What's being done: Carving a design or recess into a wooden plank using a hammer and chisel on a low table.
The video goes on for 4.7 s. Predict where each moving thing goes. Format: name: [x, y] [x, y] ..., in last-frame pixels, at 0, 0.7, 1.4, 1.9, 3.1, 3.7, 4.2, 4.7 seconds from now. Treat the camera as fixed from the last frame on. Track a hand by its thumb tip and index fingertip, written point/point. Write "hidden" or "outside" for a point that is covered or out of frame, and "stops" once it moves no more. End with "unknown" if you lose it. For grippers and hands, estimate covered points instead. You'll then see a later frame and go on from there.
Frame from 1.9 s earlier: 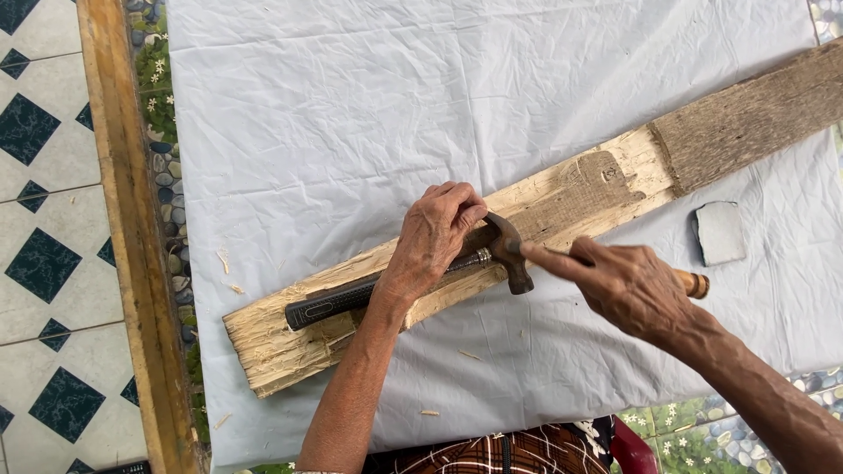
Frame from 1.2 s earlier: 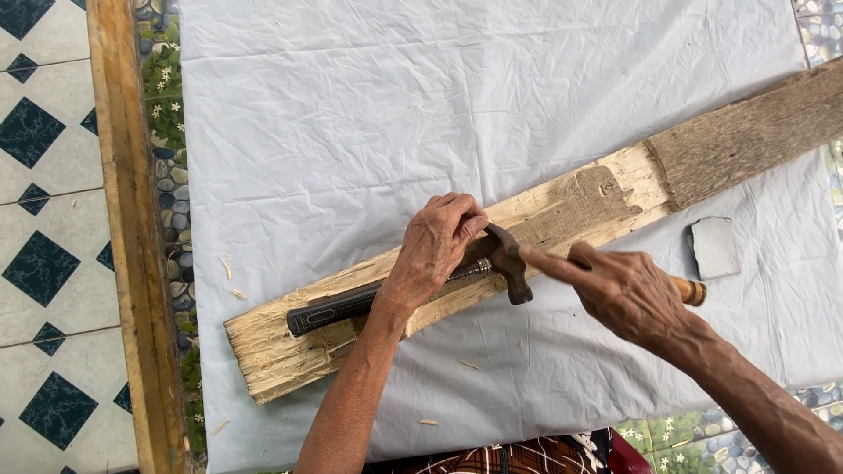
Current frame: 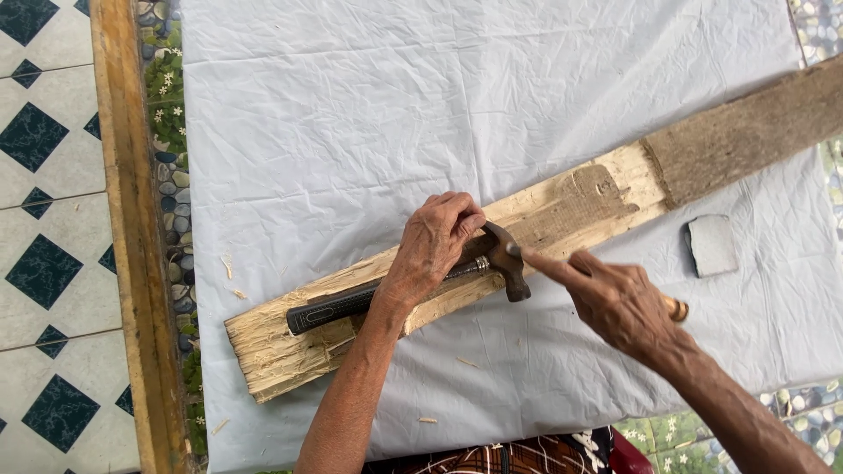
chisel with wooden handle: [598, 280] [589, 280] [596, 301] [595, 269] [597, 296] [593, 291] [592, 277] [601, 312]
right hand: [577, 277]/[528, 259] [569, 274]/[531, 256] [572, 290]/[532, 271] [572, 264]/[525, 255] [579, 287]/[527, 272] [574, 284]/[532, 259] [566, 270]/[524, 256] [568, 302]/[554, 268]

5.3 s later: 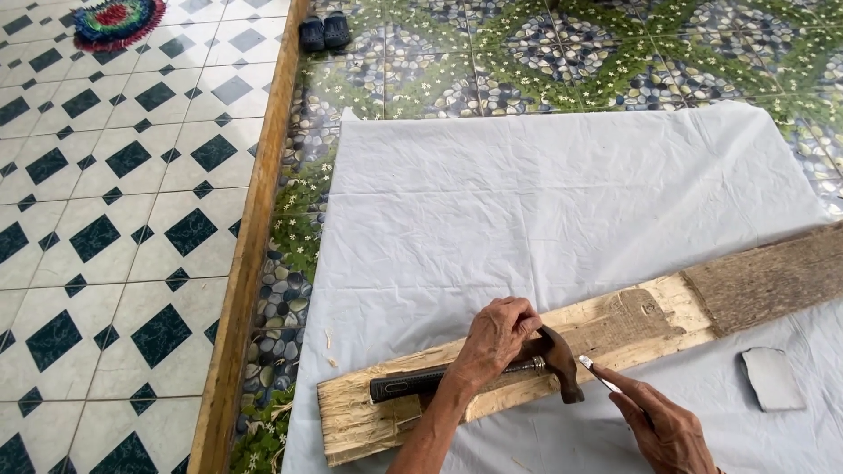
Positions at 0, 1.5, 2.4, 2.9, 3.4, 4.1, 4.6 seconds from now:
chisel with wooden handle: [645, 416] [633, 370] [640, 405] [642, 430] [638, 397] outside outside
left hand: [532, 319]/[525, 331] [537, 313]/[528, 324] [536, 314]/[527, 323] [533, 314]/[521, 324] [531, 314]/[520, 325] [569, 368]/[571, 356] outside
right hand: [614, 399]/[600, 367] [613, 373]/[573, 354] [614, 395]/[579, 377] [617, 414]/[588, 387] [609, 394]/[584, 366] outside outside

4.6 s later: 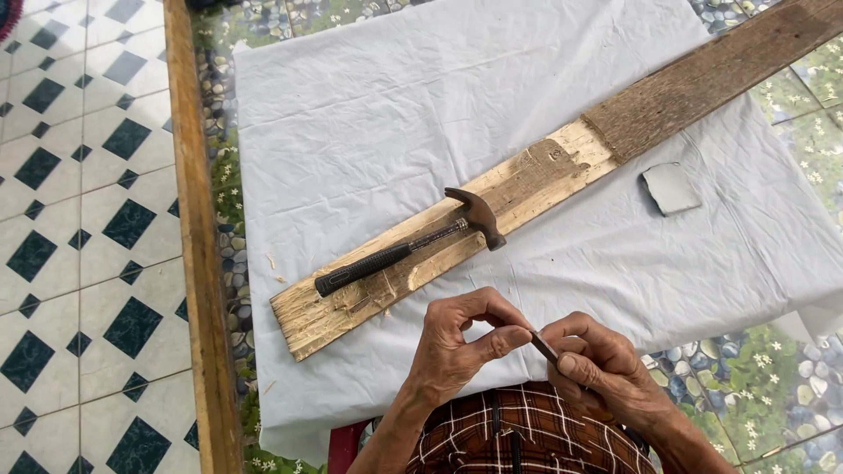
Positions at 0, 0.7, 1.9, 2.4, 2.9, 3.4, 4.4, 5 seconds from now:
chisel with wooden handle: [576, 379] [583, 287] [559, 240] [548, 214] [544, 181] [523, 162] [535, 157] [531, 155]
left hand: [532, 333]/[528, 331] [459, 248]/[460, 245] [458, 224]/[453, 226] stops
right hand: [562, 360]/[540, 344] [549, 274]/[540, 250] [518, 225]/[508, 217] [503, 201]/[496, 198] [489, 197]/[498, 194] [476, 204]/[490, 195] [481, 198]/[500, 191] [474, 196]/[492, 186]

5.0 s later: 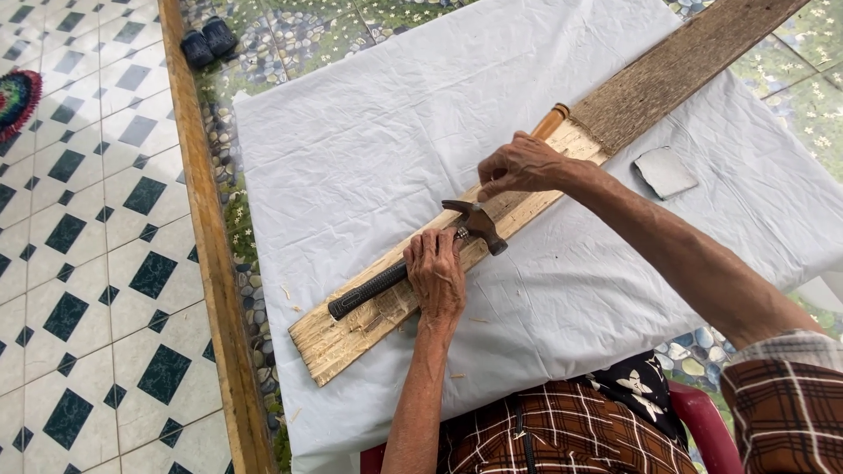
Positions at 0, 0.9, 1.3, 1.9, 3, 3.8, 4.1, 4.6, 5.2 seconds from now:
chisel with wooden handle: [522, 157] [510, 159] [514, 159] [531, 169] [582, 204] [562, 212] stops
left hand: [459, 233]/[454, 232] [460, 235]/[455, 233] [459, 233]/[454, 231] [459, 232]/[454, 232] [470, 239]/[458, 228] stops
right hand: [472, 203]/[488, 192] [463, 197]/[480, 189] [466, 197]/[485, 188] [482, 205]/[500, 197] [516, 197]/[534, 203] [498, 220]/[515, 221] [500, 210]/[511, 216] [499, 208]/[511, 217] [501, 211]/[517, 218]

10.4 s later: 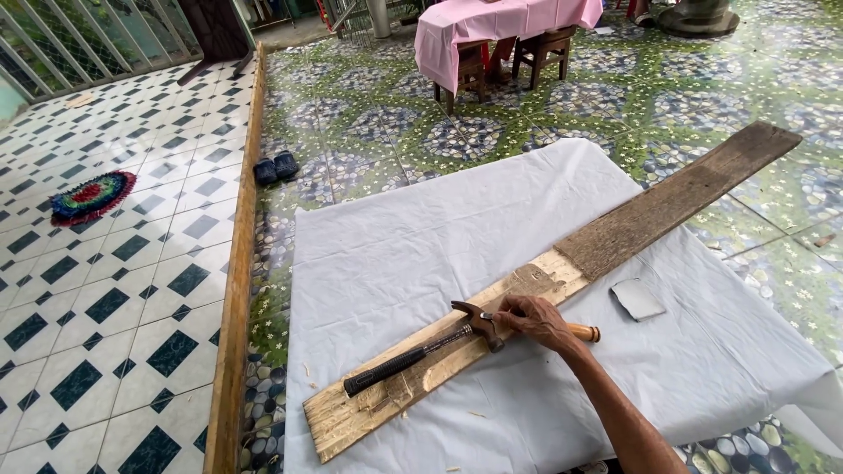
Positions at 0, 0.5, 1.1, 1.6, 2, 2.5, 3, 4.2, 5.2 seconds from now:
chisel with wooden handle: [541, 325] [535, 323] [536, 324] [535, 318] [532, 324] [537, 328] [533, 326] [425, 347] [437, 367]
right hand: [494, 312]/[503, 321] [490, 314]/[499, 320] [490, 315]/[499, 321] [485, 311]/[498, 317] [484, 314]/[496, 322] [487, 319]/[500, 325] [482, 322]/[495, 328] [423, 321]/[420, 320] [446, 324]/[451, 311]

